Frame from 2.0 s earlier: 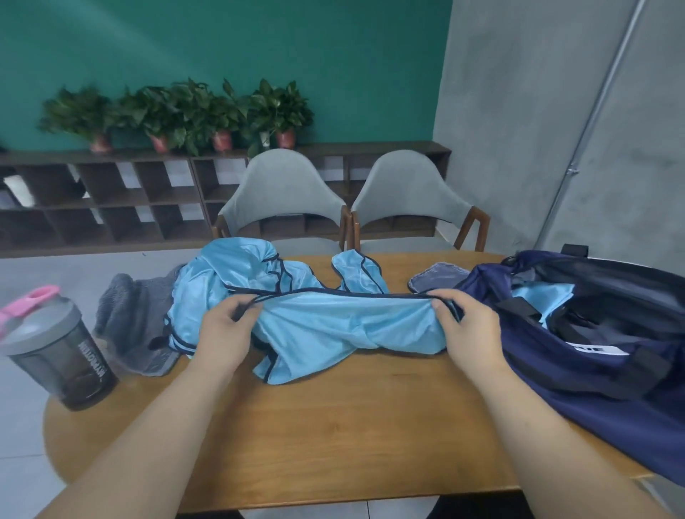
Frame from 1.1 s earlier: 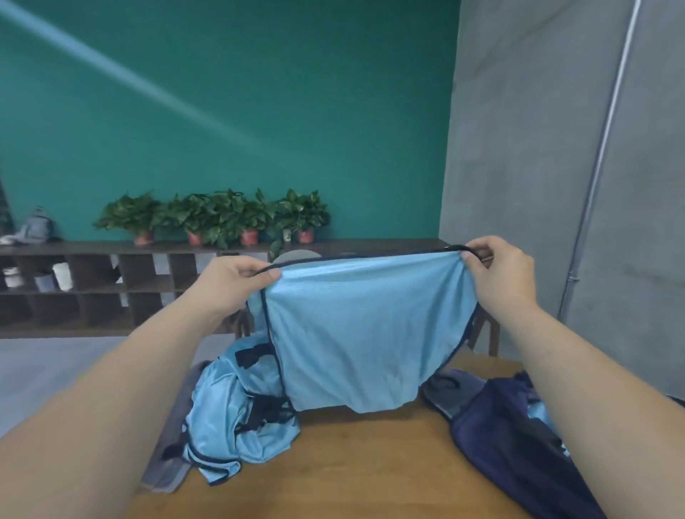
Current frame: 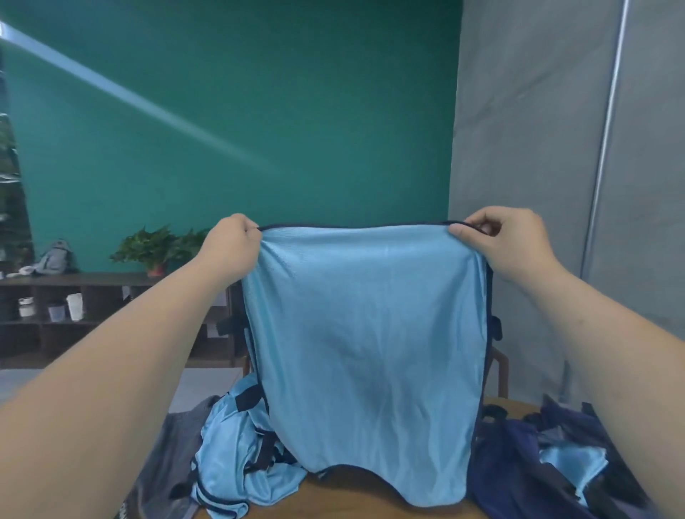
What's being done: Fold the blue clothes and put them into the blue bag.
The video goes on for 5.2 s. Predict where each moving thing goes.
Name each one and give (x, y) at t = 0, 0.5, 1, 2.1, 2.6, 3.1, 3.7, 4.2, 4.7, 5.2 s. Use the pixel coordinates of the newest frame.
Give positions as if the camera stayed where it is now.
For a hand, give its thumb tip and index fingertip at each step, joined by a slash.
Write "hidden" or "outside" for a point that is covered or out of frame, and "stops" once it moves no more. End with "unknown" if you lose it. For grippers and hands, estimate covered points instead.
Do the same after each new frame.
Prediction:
light blue sports vest with dark trim: (369, 353) (372, 362) (377, 353) (374, 384) (371, 294) (366, 447) (370, 449) (372, 456) (369, 479) (376, 510)
left hand: (246, 231)/(254, 239) (259, 232)/(257, 233) (256, 220)/(259, 214) (265, 273)/(270, 268) (291, 261)/(296, 255) (294, 483)/(297, 478) (281, 514)/(281, 511) outside/(276, 516) outside/(264, 516) (285, 471)/(273, 492)
right hand: (451, 227)/(465, 233) (467, 237)/(465, 240) (483, 208)/(492, 213) (472, 264)/(472, 265) (468, 253)/(465, 253) (436, 481)/(439, 481) (485, 506)/(481, 493) (490, 515)/(484, 506) outside (490, 474)/(486, 464)

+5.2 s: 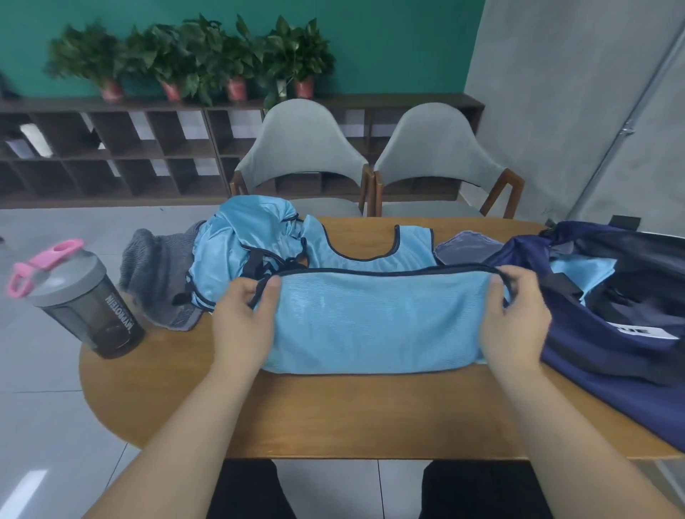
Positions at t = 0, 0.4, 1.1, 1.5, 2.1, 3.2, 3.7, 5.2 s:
light blue sports vest with dark trim: (375, 310) (368, 331) (368, 343) (368, 371) (374, 386) (367, 382) (365, 378) (375, 396)
left hand: (277, 279)/(266, 298) (292, 345)/(279, 352) (287, 321)/(283, 304) (268, 328)/(270, 315) (282, 340)/(272, 312) (295, 293)/(293, 285) (303, 269)/(289, 269) (285, 332)/(278, 317)
right hand: (500, 279)/(497, 271) (465, 326)/(468, 321) (458, 307)/(461, 303) (463, 317)/(467, 311) (461, 325)/(463, 305) (358, 323)/(356, 300) (361, 322)/(357, 302) (444, 327)/(441, 308)

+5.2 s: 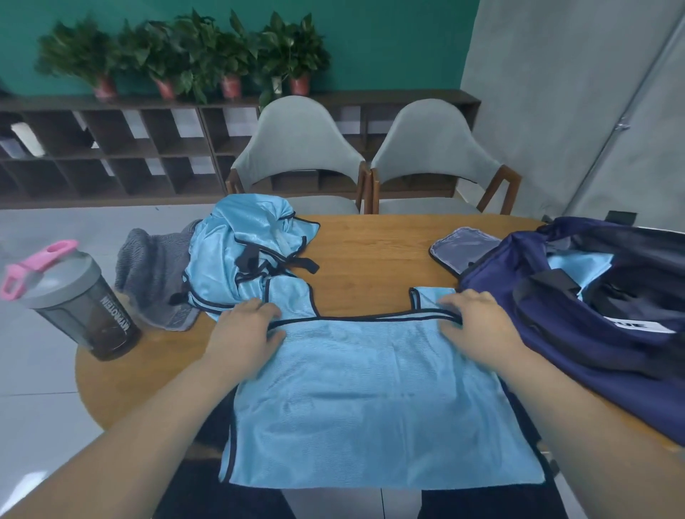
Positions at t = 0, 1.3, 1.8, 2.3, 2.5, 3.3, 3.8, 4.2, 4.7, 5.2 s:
light blue sports vest with dark trim: (375, 394) (371, 385) (371, 367) (375, 367) (369, 362) (368, 367) stops
left hand: (283, 331)/(277, 316) (268, 310)/(271, 308) (270, 306)/(277, 290) (357, 336)/(349, 305) (313, 345)/(297, 311) (310, 348)/(295, 313) (456, 392)/(446, 357) (492, 472)/(479, 414) (491, 464)/(486, 445) (491, 420)/(493, 414)
right hand: (443, 324)/(439, 305) (466, 304)/(453, 305) (463, 316)/(449, 293) (387, 325)/(399, 300) (418, 324)/(432, 301) (408, 334)/(423, 307) (453, 311)/(438, 294) (454, 310)/(446, 288) (457, 309)/(446, 280) (462, 285)/(471, 286)

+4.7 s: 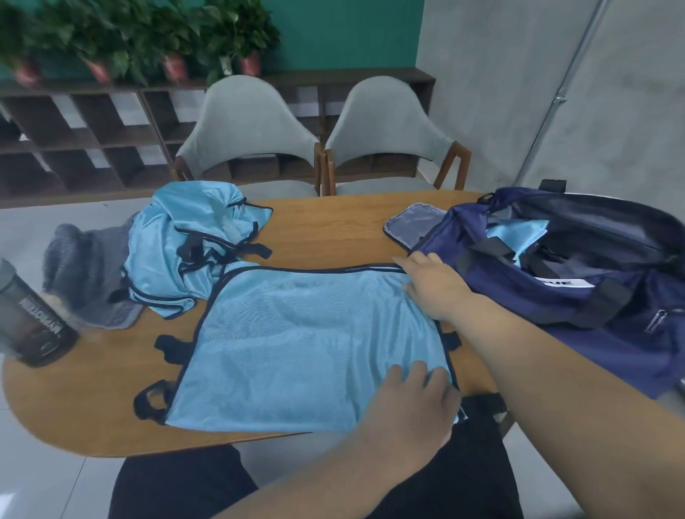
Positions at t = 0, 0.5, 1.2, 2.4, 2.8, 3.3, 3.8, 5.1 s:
light blue sports vest with dark trim: (315, 347) (315, 344) (305, 347) (336, 333) (336, 336) (333, 334) (338, 321) (336, 319)
left hand: (435, 423)/(432, 407) (431, 382)/(432, 377) (269, 365)/(266, 358) (251, 309)/(256, 307) (251, 303)/(249, 289) (256, 307)/(234, 280) (267, 320)/(242, 287) (316, 309)/(294, 273)
right hand: (407, 283)/(396, 256) (410, 259)/(418, 259) (319, 237)/(314, 237) (384, 304)/(380, 294) (371, 297)/(373, 280) (341, 310)/(350, 277) (308, 317)/(314, 282) (358, 292)/(359, 267)

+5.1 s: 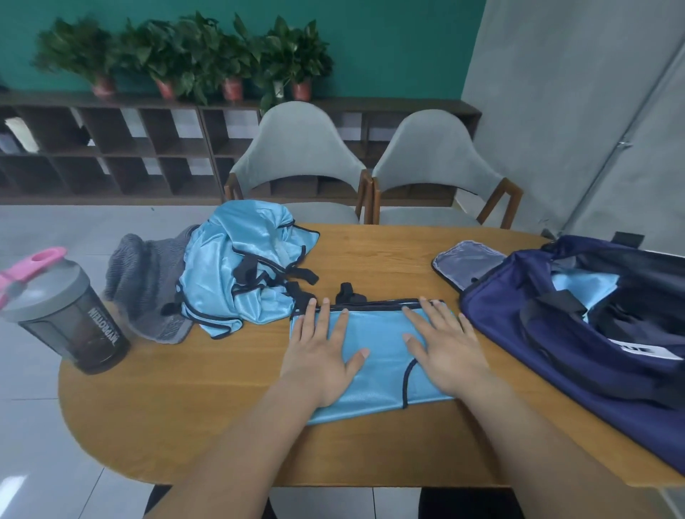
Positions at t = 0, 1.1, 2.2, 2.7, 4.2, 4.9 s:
light blue sports vest with dark trim: (383, 358) (382, 357) (371, 360) (371, 358) (319, 359) (345, 353)
left hand: (365, 347)/(343, 306) (350, 341)/(329, 303) (466, 414)/(463, 415) (447, 381)/(463, 366) (300, 342)/(286, 314) (344, 341)/(330, 308)
right hand: (409, 332)/(409, 305) (418, 335)/(425, 304) (443, 334)/(448, 324) (436, 299)/(440, 291) (337, 326)/(315, 299) (348, 337)/(349, 306)

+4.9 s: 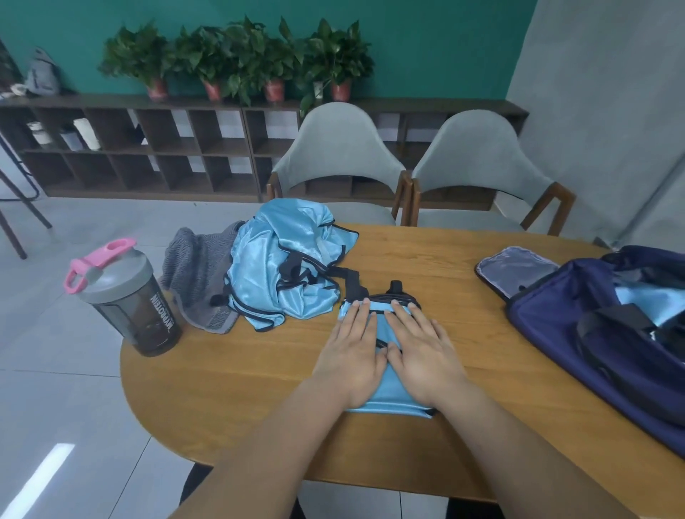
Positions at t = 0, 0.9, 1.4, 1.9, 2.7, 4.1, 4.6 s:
light blue sports vest with dark trim: (385, 355) (407, 348) (407, 349) (406, 348) (404, 338) (399, 348) (399, 351)
left hand: (386, 343)/(370, 308) (377, 356)/(382, 321) (381, 390)/(378, 378) (371, 376)/(374, 365) (373, 300)/(376, 298) (386, 343)/(377, 308) (370, 331)/(368, 304)
right hand: (390, 339)/(390, 308) (434, 354)/(431, 326) (416, 407)/(436, 392) (420, 405)/(430, 372) (433, 313)/(431, 313) (413, 359)/(423, 320) (430, 354)/(426, 331)

